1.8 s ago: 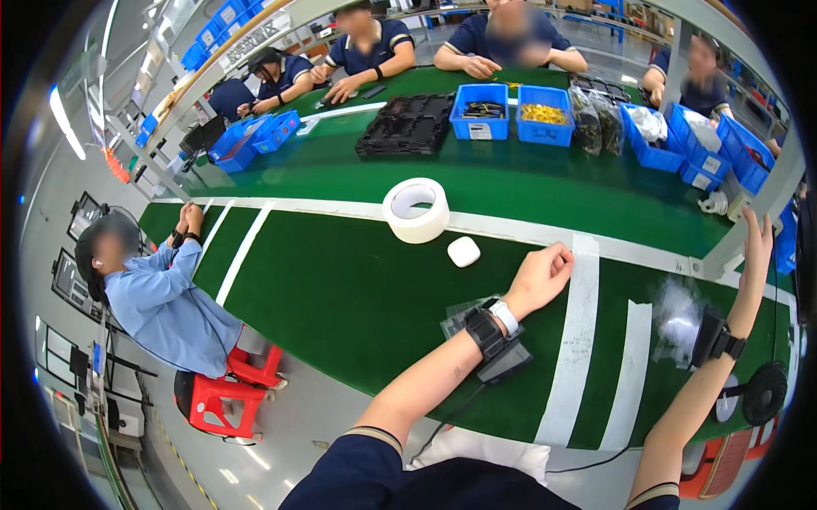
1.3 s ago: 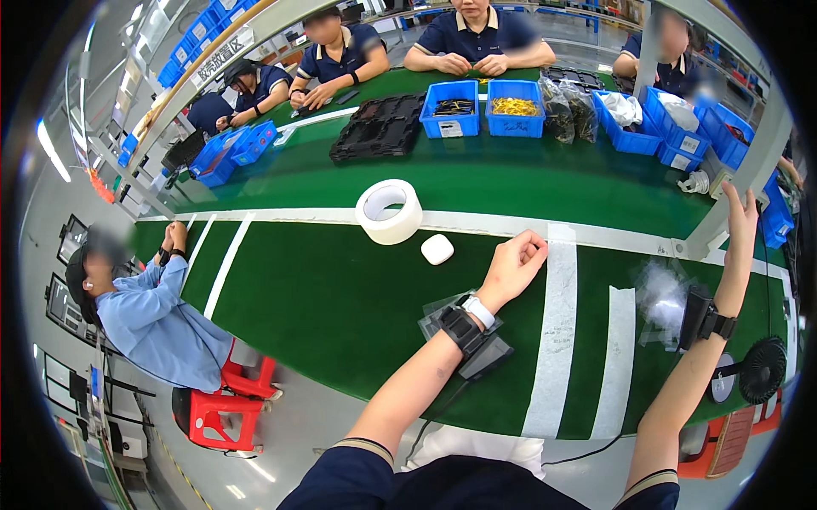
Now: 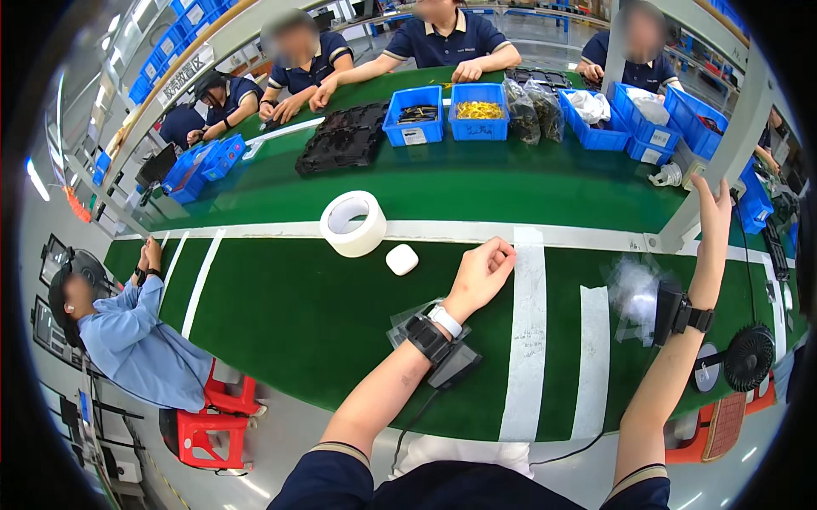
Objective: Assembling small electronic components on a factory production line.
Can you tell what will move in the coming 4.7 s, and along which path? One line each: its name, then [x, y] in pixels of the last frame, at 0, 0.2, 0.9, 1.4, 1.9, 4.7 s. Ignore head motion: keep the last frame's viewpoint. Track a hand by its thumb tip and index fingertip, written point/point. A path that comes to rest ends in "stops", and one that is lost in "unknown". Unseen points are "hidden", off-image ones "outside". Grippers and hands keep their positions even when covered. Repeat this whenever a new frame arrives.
right hand: [694, 173]/[707, 169] [693, 175]/[710, 173] [691, 181]/[711, 177] [691, 185]/[717, 183] stops

